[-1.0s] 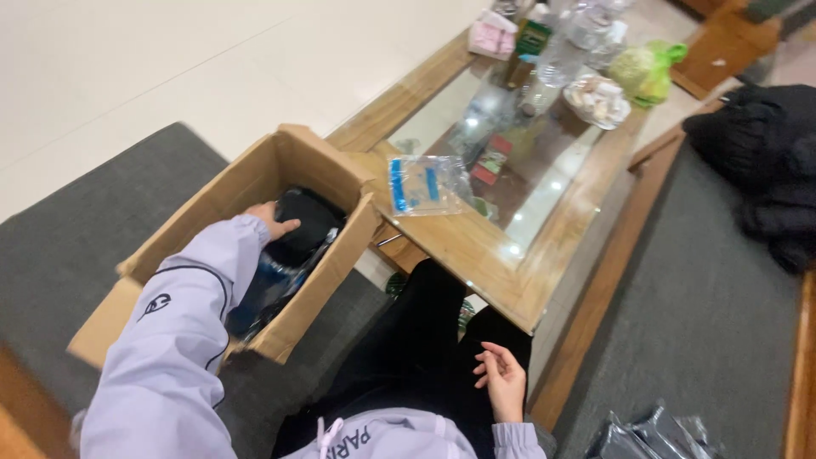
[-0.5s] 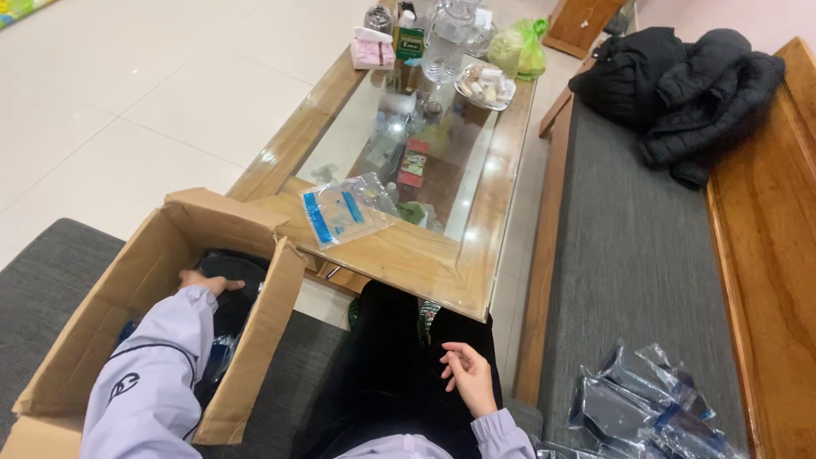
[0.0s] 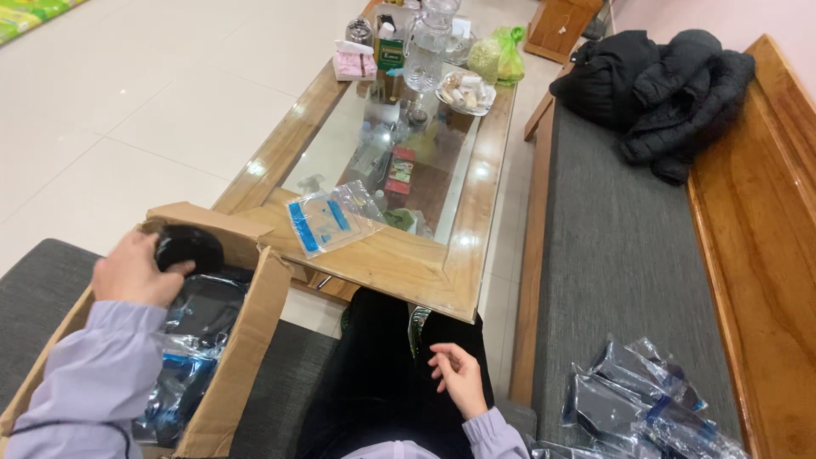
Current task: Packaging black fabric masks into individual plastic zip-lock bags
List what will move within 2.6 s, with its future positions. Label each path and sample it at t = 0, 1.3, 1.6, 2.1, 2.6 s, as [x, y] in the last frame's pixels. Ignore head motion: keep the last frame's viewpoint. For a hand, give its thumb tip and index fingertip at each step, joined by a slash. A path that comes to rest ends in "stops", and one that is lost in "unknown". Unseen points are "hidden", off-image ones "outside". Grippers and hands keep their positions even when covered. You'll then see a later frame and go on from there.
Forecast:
stack of black fabric masks: [189, 249] [434, 279] [436, 277] [394, 302] [385, 304]
left hand: [193, 261]/[170, 256] [427, 292]/[444, 262] [427, 323]/[423, 312] [406, 314]/[409, 310] [400, 316]/[395, 301]
right hand: [438, 354]/[430, 350] [442, 295]/[446, 279] [446, 294]/[454, 281] [414, 318]/[431, 292] [410, 323]/[418, 299]

